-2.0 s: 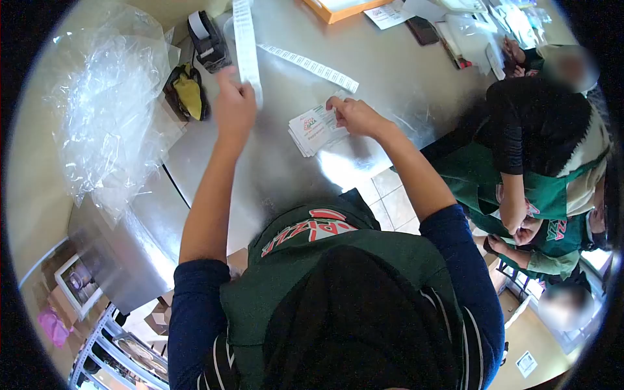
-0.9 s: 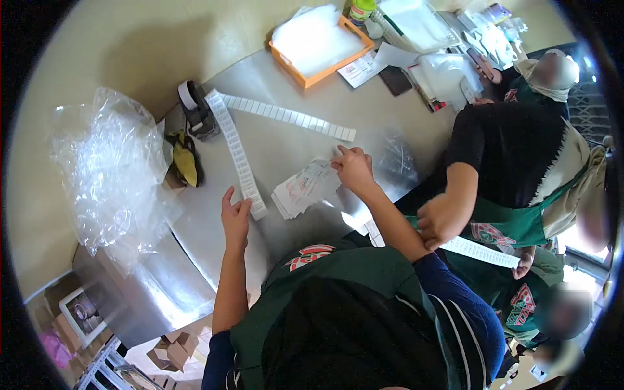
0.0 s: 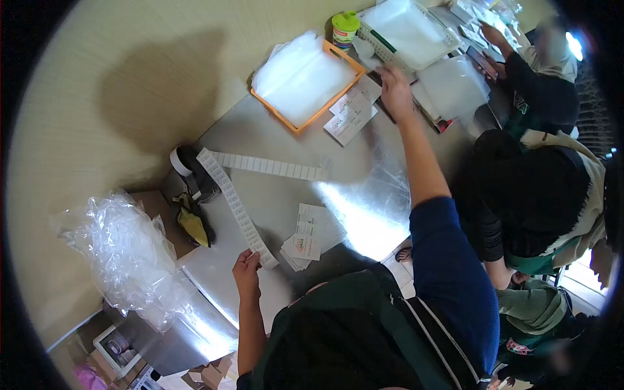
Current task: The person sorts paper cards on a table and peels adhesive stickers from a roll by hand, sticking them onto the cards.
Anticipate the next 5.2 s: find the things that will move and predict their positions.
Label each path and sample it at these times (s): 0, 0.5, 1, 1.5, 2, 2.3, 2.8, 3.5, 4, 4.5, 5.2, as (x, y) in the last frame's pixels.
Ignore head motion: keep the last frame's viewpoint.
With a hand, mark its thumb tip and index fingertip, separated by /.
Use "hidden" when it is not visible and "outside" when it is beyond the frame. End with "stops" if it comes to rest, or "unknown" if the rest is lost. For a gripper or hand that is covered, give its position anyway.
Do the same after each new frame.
long white sticker strip: (213, 166) (212, 177) (216, 218) (224, 201) (222, 186) (221, 182) (209, 186) (212, 209) (224, 201) (222, 186) (218, 200)
printed paper card: hidden hidden hidden (298, 231) (298, 231) (301, 222) (348, 120) hidden hidden hidden hidden
printed paper card: hidden hidden hidden hidden hidden hidden (298, 252) (298, 252) (298, 252) (298, 252) (330, 222)
left hand: (256, 254)/(253, 249) (256, 246)/(255, 241) (273, 262)/(274, 262) (279, 252)/(275, 247) (281, 246)/(277, 240) (275, 243)/(273, 242) (253, 242)/(255, 242) (268, 246)/(270, 245) (272, 245)/(273, 245) (291, 255)/(294, 247) (270, 260)/(273, 253)
right hand: (382, 84)/(376, 76) (361, 132)/(352, 123) (292, 274)/(287, 271) (314, 236)/(307, 231) (306, 225)/(290, 214) (315, 209)/(315, 187) (364, 118)/(370, 105) (284, 259)/(276, 251) (302, 260)/(300, 257) (320, 235)/(311, 220) (351, 219)/(360, 203)

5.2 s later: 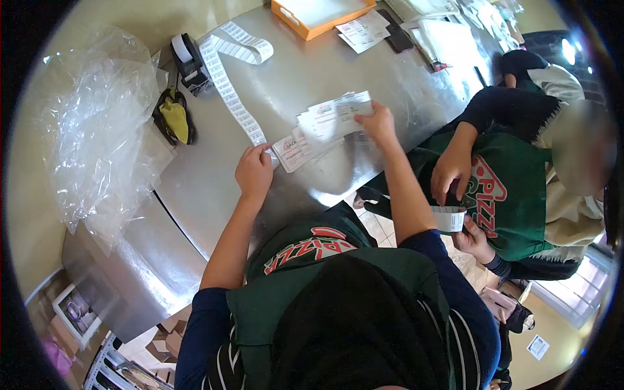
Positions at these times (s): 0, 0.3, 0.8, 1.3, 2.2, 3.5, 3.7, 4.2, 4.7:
long white sticker strip: (218, 76) (221, 71) (220, 67) (220, 59) (217, 51) (216, 85) (216, 84) (214, 80) (212, 69)
printed paper card: (339, 109) (399, 95) (401, 53) (370, 24) (361, 26) stops
small stack of printed cards: (330, 121) (386, 104) stops
printed paper card: hidden (306, 145) (306, 145) (306, 145) (306, 145) (306, 145) (306, 145) (314, 138) (323, 99)
left hand: (263, 153)/(267, 148) (260, 154)/(267, 148) (249, 152)/(255, 144) (241, 151)/(247, 142) (248, 129)/(249, 136) (256, 143)/(257, 150) (253, 145)/(254, 150) (240, 141)/(244, 141) (237, 134)/(240, 135)
right hand: (356, 118)/(365, 106) (420, 96)/(424, 90) (424, 59)/(424, 58) (382, 20)/(392, 12) (373, 17)/(394, 10) (315, 151)/(306, 132) (319, 147)/(320, 121) (343, 131)/(348, 122) (347, 103)/(351, 99)

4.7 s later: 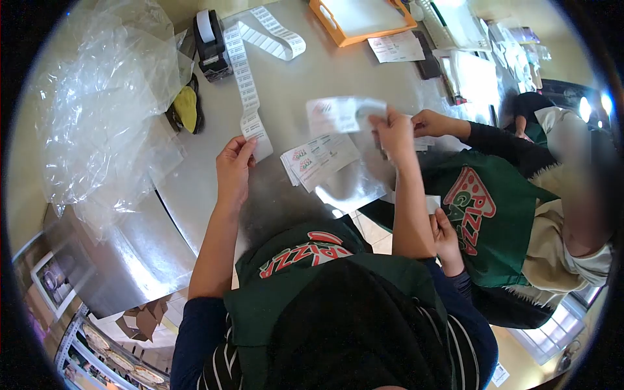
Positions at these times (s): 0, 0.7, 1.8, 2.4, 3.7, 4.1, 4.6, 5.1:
long white sticker strip: (239, 60) (238, 77) (248, 80) (250, 85) (247, 72) (245, 80) (244, 82) (251, 76)
printed paper card: (343, 114) (367, 59) (367, 59) (367, 59) hidden hidden hidden hidden
printed paper card: (324, 160) (324, 160) (324, 160) (324, 160) (376, 61) (366, 67) stops
left hand: (254, 139)/(256, 139) (285, 134)/(290, 142) (284, 143)/(282, 142) (299, 169)/(293, 157) (281, 137)/(286, 136) (285, 133)/(291, 137) (290, 138)/(294, 139) (280, 152)/(281, 144)
right hand: (368, 125)/(371, 120) (311, 150)/(306, 135) (348, 156)/(347, 151) (329, 166)/(322, 143) (378, 68)/(388, 54) (306, 144)/(301, 135) (308, 155)/(306, 148) (333, 146)/(325, 135)

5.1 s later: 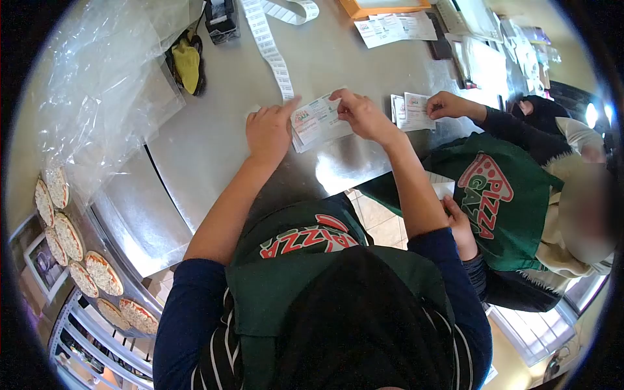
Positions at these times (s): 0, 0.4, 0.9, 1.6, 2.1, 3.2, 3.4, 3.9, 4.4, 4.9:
long white sticker strip: (261, 34) (263, 38) (251, 39) (252, 25) (256, 25) (270, 36) (271, 36) (248, 25) (247, 15) (273, 7)
printed paper card: (319, 117) (319, 117) (330, 100) (376, 53) (317, 37) (317, 37) (317, 37) (317, 37) (308, 28) (410, 6)
printed paper card: hidden hidden hidden (312, 125) (312, 125) (312, 125) (322, 118) (332, 103) (308, 49) (407, 17)
left hand: (287, 114)/(289, 106) (289, 125)/(294, 117) (270, 109)/(258, 89) (276, 97)/(275, 98) (294, 90)/(296, 94) (286, 114)/(281, 116) (284, 113)/(281, 115) (248, 93)/(251, 95) (243, 84)/(246, 86) (274, 73)/(275, 75)
right hand: (344, 113)/(336, 100) (331, 119)/(327, 100) (351, 103)/(363, 92) (408, 54)/(414, 48) (317, 104)/(312, 91) (323, 135)/(332, 105) (344, 122)/(360, 99) (373, 97)/(374, 91) (338, 48)/(343, 49) (425, 22)/(436, 19)

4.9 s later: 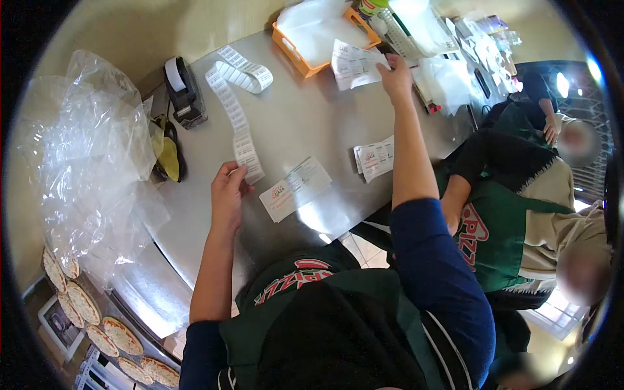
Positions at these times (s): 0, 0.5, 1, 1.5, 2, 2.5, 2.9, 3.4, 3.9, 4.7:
long white sticker strip: (227, 97) (220, 119) (211, 119) (223, 123) (223, 115) (210, 108) (229, 102) (229, 129) (228, 119) (236, 119)
printed paper card: (359, 68) (359, 81) (359, 81) (359, 81) (359, 81) hidden hidden hidden hidden hidden
printed paper card: (294, 188) (294, 188) (294, 188) (294, 188) (296, 176) (314, 142) (355, 91) (355, 91) (355, 91) hidden
left hand: (242, 166)/(243, 165) (270, 177)/(271, 180) (253, 182)/(252, 177) (285, 208)/(275, 195) (278, 200)/(264, 186) (244, 193)/(240, 182) (272, 175)/(268, 166) (272, 185)/(277, 192) (272, 204)/(269, 193) (272, 197)/(268, 187)
right hand: (378, 66)/(389, 59) (291, 191)/(285, 182) (314, 191)/(312, 188) (304, 188)/(293, 170) (311, 178)/(318, 156) (350, 128)/(351, 126) (309, 143)/(307, 127) (292, 200)/(292, 191) (314, 197)/(310, 184) (323, 188)/(332, 171)

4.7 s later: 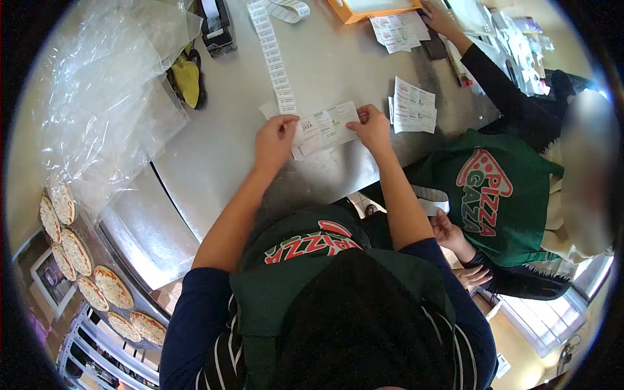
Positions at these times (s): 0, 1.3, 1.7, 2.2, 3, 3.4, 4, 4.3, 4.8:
long white sticker strip: (268, 44) (245, 31) (241, 23) (255, 24) (251, 40) (252, 41) (258, 48) stops
printed paper card: (326, 127) (352, 69) (394, 23) stops
left hand: (296, 127)/(292, 117) (261, 107)/(253, 102) (264, 100)/(263, 99) (290, 92)/(291, 94) (301, 103)/(299, 106) (289, 102)/(288, 104) (297, 134)/(291, 122) (297, 136)/(290, 123) (302, 134)/(291, 121)
right hand: (349, 126)/(360, 112) (393, 70)/(393, 66) (391, 32)/(399, 23) (307, 105)/(302, 88) (322, 118)/(323, 110) (324, 119)/(324, 113) (327, 128)/(329, 123) (319, 127)/(309, 108) (333, 109)/(342, 90)

